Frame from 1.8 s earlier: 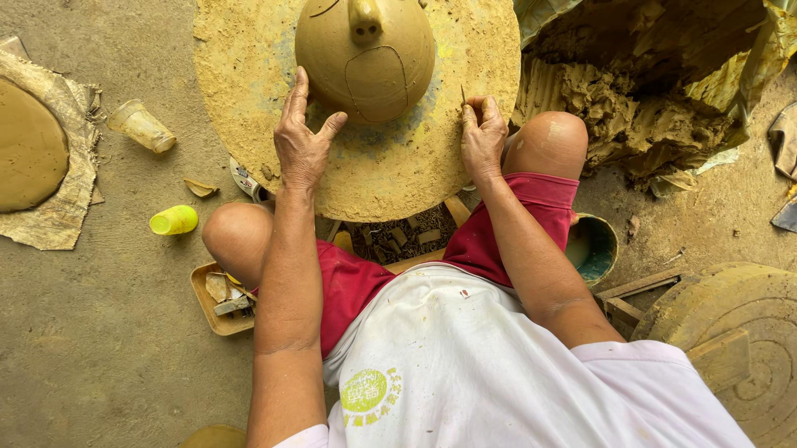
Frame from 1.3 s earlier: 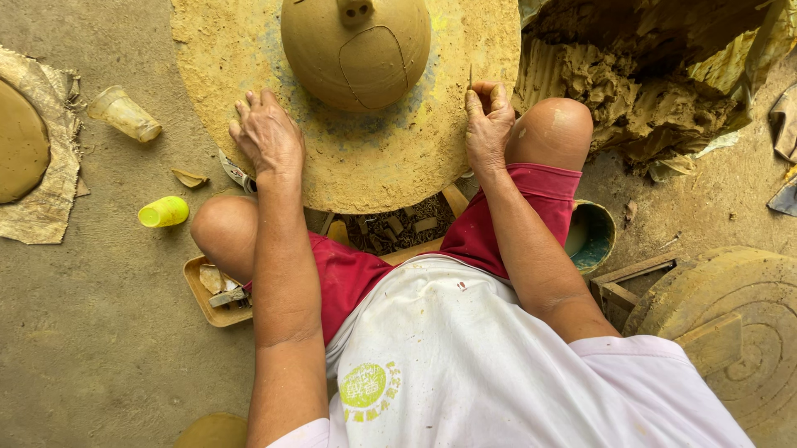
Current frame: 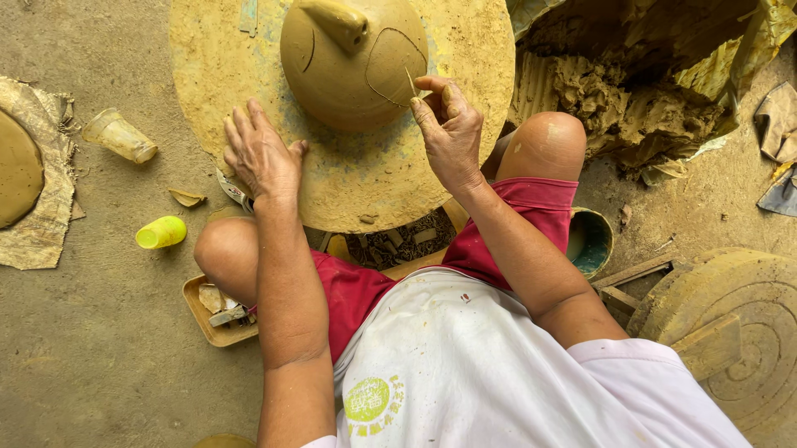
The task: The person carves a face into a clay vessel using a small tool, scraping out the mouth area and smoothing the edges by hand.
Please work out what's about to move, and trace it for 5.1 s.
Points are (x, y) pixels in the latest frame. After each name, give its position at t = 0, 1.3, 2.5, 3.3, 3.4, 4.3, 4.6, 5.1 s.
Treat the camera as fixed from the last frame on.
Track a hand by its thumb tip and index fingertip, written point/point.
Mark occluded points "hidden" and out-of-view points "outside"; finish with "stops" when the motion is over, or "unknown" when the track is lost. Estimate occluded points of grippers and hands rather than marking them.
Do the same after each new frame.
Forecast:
clay vessel with carved face: (354, 60) (350, 66) (353, 76) stops
round clay-covered pottery wheel: (342, 95) (340, 101) (338, 114) stops
thin wooden carving stick: (411, 83) (422, 77) (385, 61) (386, 65) (386, 65) (392, 66) (396, 69) (399, 75)
left hand: (306, 146)/(248, 100) (264, 65)/(271, 48) (300, 73)/(278, 31) (301, 75)/(279, 32) stops
right hand: (414, 101)/(417, 82) (433, 82)/(429, 82) (398, 59)/(395, 55) (400, 61)/(399, 58) (401, 62)/(400, 59) (408, 67)/(406, 64) (409, 72)/(408, 70) (412, 83)/(410, 81)

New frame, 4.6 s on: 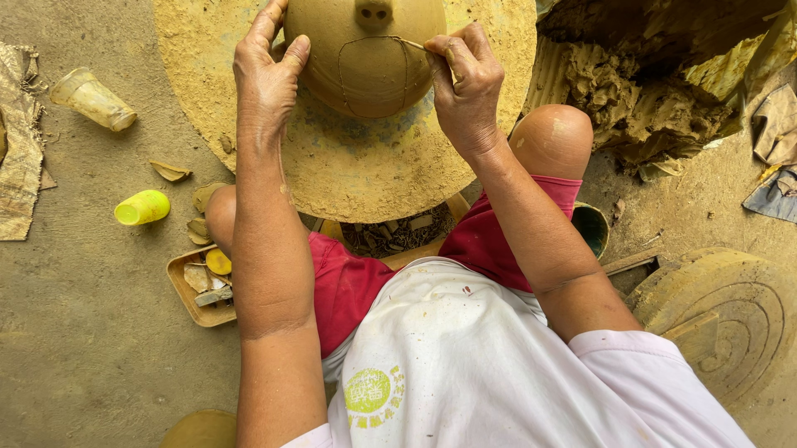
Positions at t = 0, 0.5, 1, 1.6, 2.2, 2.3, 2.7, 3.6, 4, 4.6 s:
thin wooden carving stick: (412, 44) (415, 51) (415, 58) (416, 65) (414, 71) (414, 72) (413, 77) (413, 86) (411, 92) (408, 99)
left hand: (306, 39)/outside (306, 39)/outside (305, 37)/outside (309, 36)/outside (308, 34)/(300, 11) stops
right hand: (427, 48)/(426, 46) (429, 60)/(427, 58) (428, 73)/(422, 71) (422, 83)/(421, 80) (417, 89)/(416, 91) (416, 91)/(416, 92) (416, 94)/(416, 96) (415, 104)/(415, 107) (412, 108)/(412, 112) (406, 113)/(409, 115)

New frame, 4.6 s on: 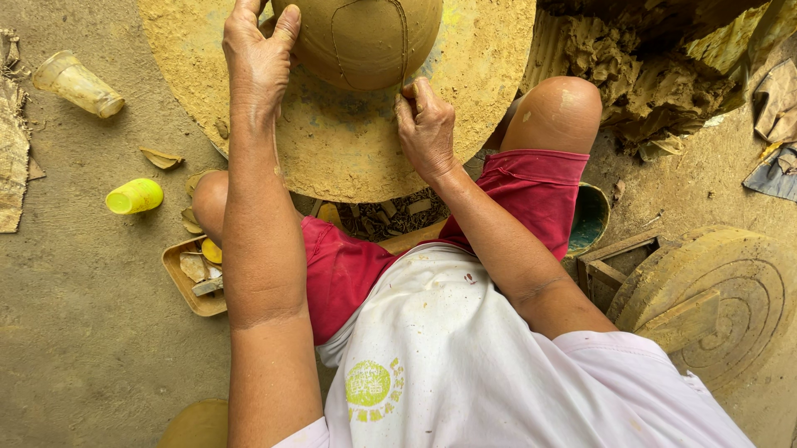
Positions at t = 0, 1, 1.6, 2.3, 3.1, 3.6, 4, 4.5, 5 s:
clay vessel with carved face: (359, 34) (360, 37) (360, 38) (361, 36) (382, 43) stops
thin wooden carving stick: (402, 82) hidden hidden hidden (415, 128) (389, 170) (400, 187) (302, 230) (253, 250)
left hand: (298, 12)/outside (296, 13)/outside (300, 17)/outside (304, 18)/outside (250, 32)/(250, 45) (376, 175)/(376, 166) (387, 197)/(383, 191) (257, 285)/(257, 279) (264, 260)/(261, 259)
right hand: (400, 97)/(403, 99) (383, 99)/(391, 105) (377, 101)/(385, 106) (373, 101)/(381, 105) (422, 134)/(424, 131) (403, 167)/(401, 160) (439, 159)/(437, 149) (460, 132)/(460, 125) (484, 134)/(474, 124)

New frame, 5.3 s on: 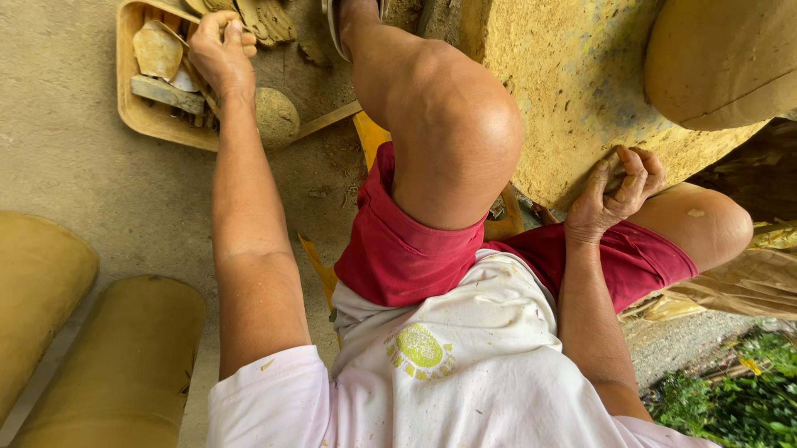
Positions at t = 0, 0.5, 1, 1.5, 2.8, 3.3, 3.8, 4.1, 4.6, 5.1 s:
small metal knife blade: hidden hidden hidden hidden hidden hidden hidden (667, 190) (620, 181) (740, 123)
left hand: (233, 22)/(237, 17) (269, 29)/(278, 33) (214, 135)/(188, 128) (216, 147)/(212, 142) outside outside outside (670, 175)/(666, 163) (544, 159)/(541, 139) (508, 158)/(541, 105)
right hand: (602, 166)/(617, 151) (603, 168)/(619, 151) (603, 161)/(617, 144) (586, 143)/(606, 128) unknown

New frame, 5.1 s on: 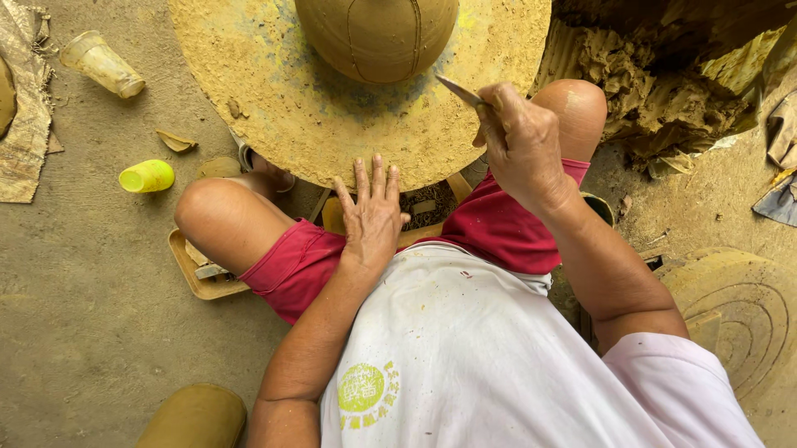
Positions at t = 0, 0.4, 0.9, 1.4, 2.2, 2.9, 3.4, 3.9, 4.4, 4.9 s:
clay vessel with carved face: (376, 32) (376, 32) (366, 42) (366, 34) (363, 30) (365, 33) (370, 42) (369, 44) (376, 47) (381, 53)
small metal knife blade: (461, 92) (441, 47) (436, 21) (439, 22) (432, 13) (428, 10) (427, 12) hidden hidden hidden
left hand: (407, 213)/(389, 168) (357, 83)/(284, 31) (379, 94)/(293, 36) (378, 91)/(295, 39) (378, 90)/(293, 38) (376, 92)/(296, 39) (376, 92)/(301, 37) (381, 97)/(303, 42) (397, 86)/(302, 43) (395, 88)/(304, 44)
right hand: (483, 105)/(484, 103) (469, 51)/(477, 58) (459, 31)/(469, 34) (459, 26)/(474, 36) (456, 21)/(464, 28) (476, 18)/(462, 4) (468, 24)/(435, 1) (450, 9)/(435, 8) (456, 18)/(443, 16) (449, 23)/(445, 24)

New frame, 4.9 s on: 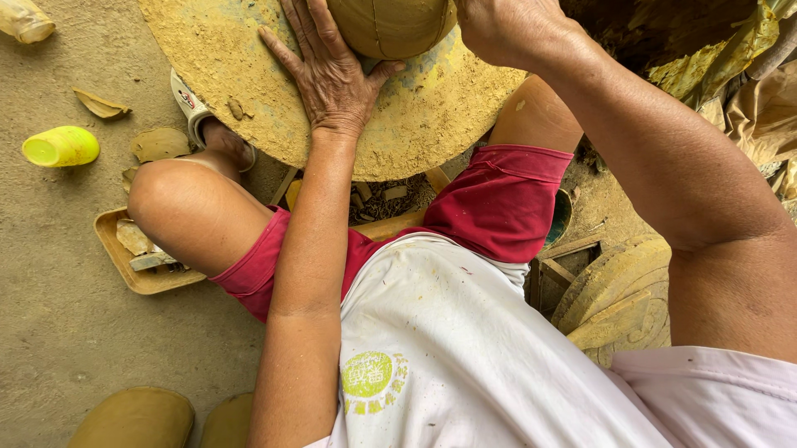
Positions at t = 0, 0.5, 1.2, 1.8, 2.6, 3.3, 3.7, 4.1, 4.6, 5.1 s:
clay vessel with carved face: (392, 25) (391, 26) (393, 29) (393, 31) (397, 33) (398, 37) stops
left hand: (399, 66)/(311, 2) (401, 66)/(312, 3) (402, 68)/(314, 6) (398, 71)/outside (392, 61)/outside (395, 65)/outside (395, 63)/(343, 0) (397, 64)/(342, 2) (396, 64)/outside (413, 49)/outside
right hand: (472, 2)/(463, 2) (477, 13)/(461, 2) (477, 28)/(469, 23) (463, 27)/(467, 38) (467, 49)/(467, 63) (460, 57)/(462, 68) (449, 54)/(456, 75) (435, 55)/(435, 75) (430, 54)/(433, 75) (424, 54)/(430, 76)

